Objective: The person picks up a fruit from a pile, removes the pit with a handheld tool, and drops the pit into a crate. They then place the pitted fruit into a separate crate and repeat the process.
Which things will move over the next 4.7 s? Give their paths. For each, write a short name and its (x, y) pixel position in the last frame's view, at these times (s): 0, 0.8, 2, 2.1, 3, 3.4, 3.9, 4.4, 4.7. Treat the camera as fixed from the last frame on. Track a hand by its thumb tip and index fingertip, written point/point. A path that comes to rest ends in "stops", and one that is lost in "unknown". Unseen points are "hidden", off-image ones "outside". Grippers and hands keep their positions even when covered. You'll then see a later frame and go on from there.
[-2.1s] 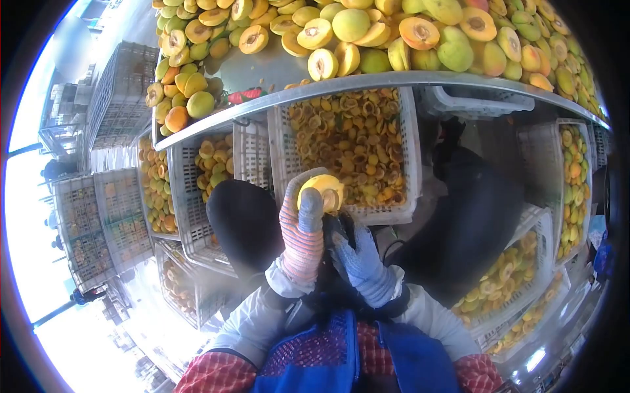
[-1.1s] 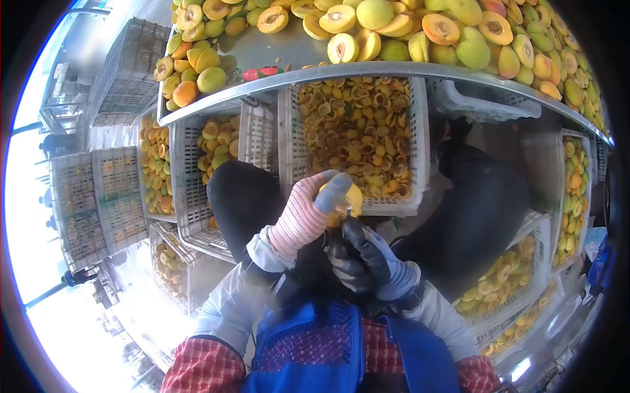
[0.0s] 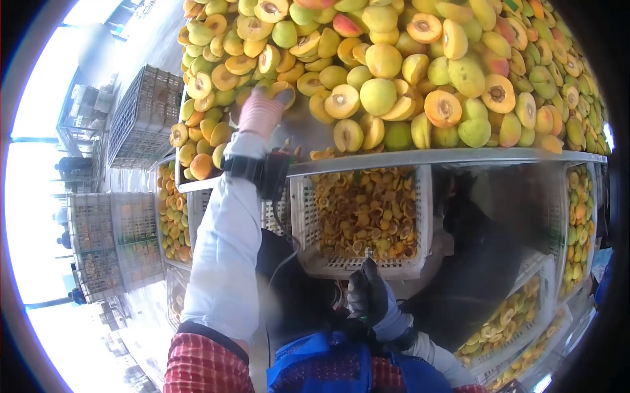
metal pitting tool with dark handle: (369, 258) (348, 280) (353, 294) (352, 294) (365, 283) (357, 264) (368, 257) (347, 291) (349, 296)
orange-yellow peach half: (282, 94) (344, 268) (347, 288) (346, 288) (291, 288) hidden hidden hidden hidden
yellow peach half: (342, 101) (342, 101) (342, 101) (342, 101) (342, 101) (342, 101) (348, 238) (341, 282) (342, 290)
peach pit: hidden (347, 270) hidden hidden (377, 264) hidden hidden hidden hidden
left hand: (288, 93)/(266, 93) (332, 261)/(340, 247) (348, 275)/(350, 271) (343, 276)/(349, 271) (263, 274)/(287, 259) (288, 158)/(276, 154) (354, 243)/(352, 217) (331, 266)/(343, 261) (338, 271)/(346, 270)
right hand: (372, 262)/(355, 282) (340, 298)/(344, 280) (344, 312)/(345, 293) (344, 311)/(344, 294) (374, 283)/(364, 308) (361, 267)/(348, 288) (371, 276)/(362, 260) (338, 309)/(340, 291) (337, 316)/(341, 297)

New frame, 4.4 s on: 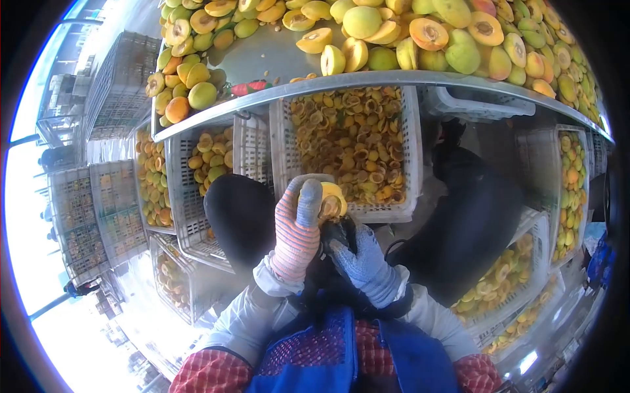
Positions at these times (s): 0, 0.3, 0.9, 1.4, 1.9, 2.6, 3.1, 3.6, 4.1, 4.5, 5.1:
metal pitting tool with dark handle: (335, 222) (337, 229) (341, 232) (337, 232) (341, 198) (380, 170) (334, 215) (339, 225) (342, 224) (346, 231) (339, 229)
yellow peach half: (327, 201) (329, 211) (335, 215) (322, 210) hidden hidden hidden hidden hidden hidden hidden
yellow peach half: (314, 40) (314, 40) (314, 40) (314, 40) (314, 40) (353, 168) (331, 194) (336, 208) (341, 204) (348, 209) (338, 215)
peach pit: hidden hidden hidden hidden hidden hidden (330, 199) (336, 213) hidden hidden hidden
left hand: (315, 183)/(328, 183) (322, 190)/(333, 194) (338, 198)/(343, 198) (309, 184)/(328, 196) (231, 117)/(220, 111) (350, 191)/(358, 141) (316, 172)/(332, 174) (333, 187)/(340, 192) (333, 185)/(342, 186) (344, 187)/(352, 189) (335, 199)/(341, 195)
right hand: (325, 244)/(327, 223) (325, 254)/(328, 232) (349, 238)/(335, 267) (346, 225)/(338, 254) (346, 205)/(334, 226) (361, 193)/(358, 185) (333, 236)/(341, 213) (332, 247)/(334, 224) (333, 244)/(339, 216) (342, 243)/(334, 240) (342, 230)/(337, 262)

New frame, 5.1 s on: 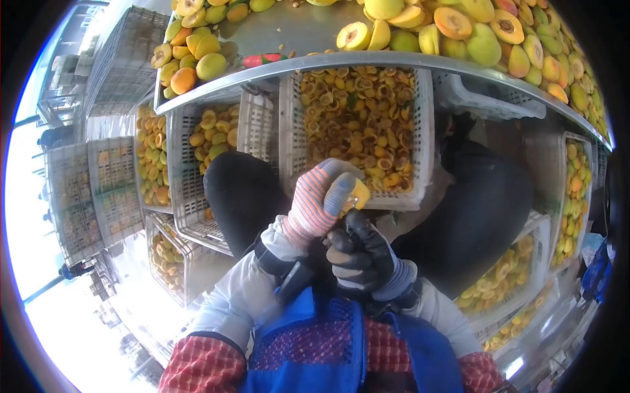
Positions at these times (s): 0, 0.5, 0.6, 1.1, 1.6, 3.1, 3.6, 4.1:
metal pitting tool with dark handle: (353, 209) (371, 195) (367, 191) (370, 173) (356, 168) (352, 212) (348, 213) (344, 215)
yellow peach half: (352, 195) (262, 191) (198, 177) hidden hidden hidden hidden hidden
pale yellow peach half: (353, 36) (353, 36) (353, 36) (359, 29) (348, 139) (344, 191) (341, 189) (334, 195)
left hand: (353, 177)/(356, 174) (226, 179)/(255, 168) (178, 167)/(190, 159) (364, 38)/(352, 18) (350, 127)/(352, 122) (358, 178)/(356, 174) (351, 180)/(353, 178) (349, 190)/(347, 182)
right hand: (356, 211)/(349, 245) (373, 195)/(366, 223) (372, 194)/(359, 219) (372, 179)/(360, 206) (368, 187)/(355, 171) (359, 225)/(341, 246) (352, 223)/(340, 246) (347, 222)/(339, 248)

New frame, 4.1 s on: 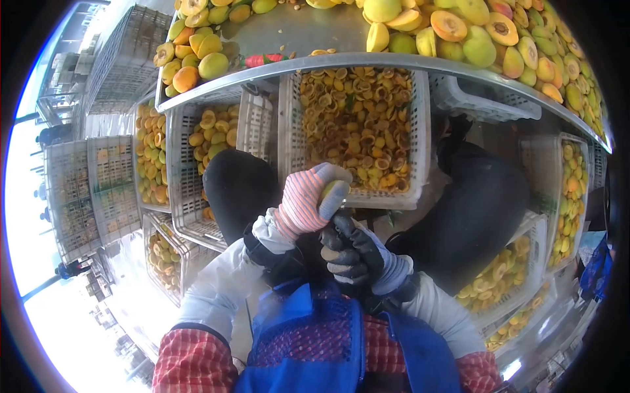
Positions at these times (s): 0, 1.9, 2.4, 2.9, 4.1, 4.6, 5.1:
metal pitting tool with dark handle: (343, 210) hidden (361, 154) (361, 171) (392, 152) (342, 185) (337, 198)
orange-yellow peach half: hidden hidden hidden (330, 142) hidden (334, 156) (330, 177)
peach pit: hidden hidden hidden hidden hidden (335, 160) (335, 181)

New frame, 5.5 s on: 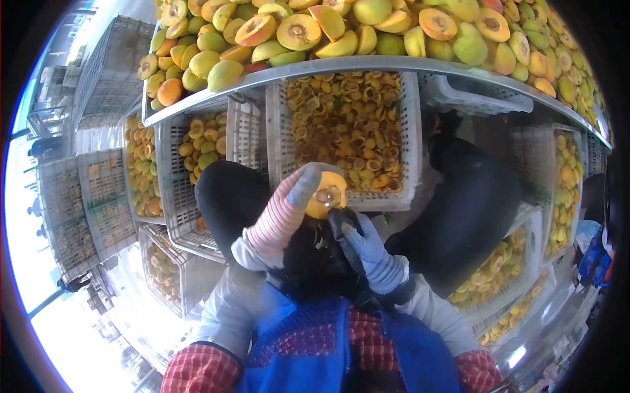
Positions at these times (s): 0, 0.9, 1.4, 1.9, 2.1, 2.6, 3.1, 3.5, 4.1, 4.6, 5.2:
metal pitting tool with dark handle: (333, 208) (336, 218) (334, 225) (344, 214) (337, 207) (347, 181) (326, 197) (356, 177) (325, 219) (332, 221) (341, 221)
orange-yellow peach half: (325, 195) (330, 204) (332, 207) (292, 214) (192, 200) hidden hidden hidden hidden hidden hidden
green-skinned peach half: (225, 75) (225, 75) (225, 75) (225, 75) (225, 75) (233, 67) (325, 169) (321, 200) (320, 201) (328, 202) (331, 200)
peach pit: (327, 196) hidden hidden (340, 205) hidden hidden hidden hidden hidden hidden hidden
peach pit: hidden hidden hidden hidden hidden hidden (326, 172) (325, 188) (323, 212) hidden hidden
left hand: (323, 174)/(336, 175) (330, 190)/(338, 190) (335, 200)/(340, 195) (265, 194)/(292, 193) (180, 194)/(184, 185) (244, 68)/(230, 46) (307, 149)/(323, 148) (321, 176)/(321, 178) (276, 171)/(320, 180) (319, 188)/(332, 192) (327, 187)/(335, 187)
right hand: (337, 222)/(332, 215) (342, 228)/(327, 252) (337, 226)/(331, 257) (351, 212)/(339, 246) (345, 208)/(330, 235) (349, 191)/(330, 209) (326, 219)/(327, 195) (341, 206)/(341, 187) (326, 240)/(335, 214) (326, 245)/(324, 227) (331, 243)/(331, 217)

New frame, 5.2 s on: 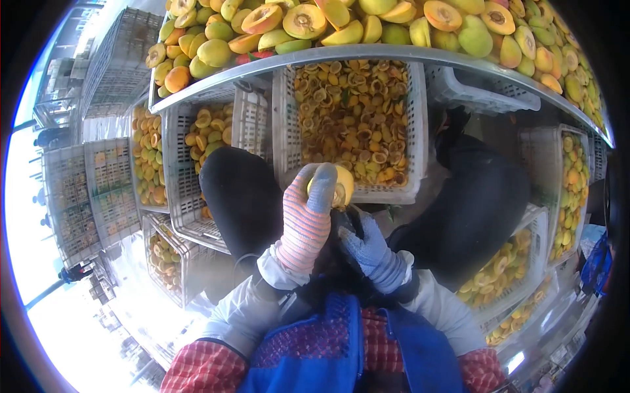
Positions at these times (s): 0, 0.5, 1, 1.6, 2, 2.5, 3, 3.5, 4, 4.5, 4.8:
metal pitting tool with dark handle: (344, 208) (375, 172) (364, 175) (340, 205) (340, 205) (343, 209) (342, 215) (347, 214) (361, 203) (340, 180) (357, 165)
green-skinned peach half: (334, 186) (340, 175) (332, 183) (328, 186) (326, 188) (332, 190) (330, 199) (340, 198) (292, 191) hidden hidden
peach pit: hidden hidden hidden (332, 192) hidden hidden hidden hidden (400, 152) hidden hidden
left hand: (329, 170)/(338, 172) (333, 178)/(335, 160) (341, 176)/(334, 160) (312, 173)/(321, 163) (320, 175)/(325, 169) (335, 177)/(344, 179) (338, 187)/(340, 179) (342, 184)/(356, 185) (263, 174)/(285, 171) (247, 64)/(223, 51) (279, 30)/(260, 2)
right hand: (332, 230)/(334, 205) (349, 204)/(351, 184) (340, 202)/(355, 192) (339, 222)/(348, 199) (335, 224)/(338, 202) (347, 221)/(335, 221) (347, 225)/(331, 245) (354, 212)/(349, 248) (368, 198)/(357, 233) (355, 182)/(336, 213) (366, 167)/(346, 194)

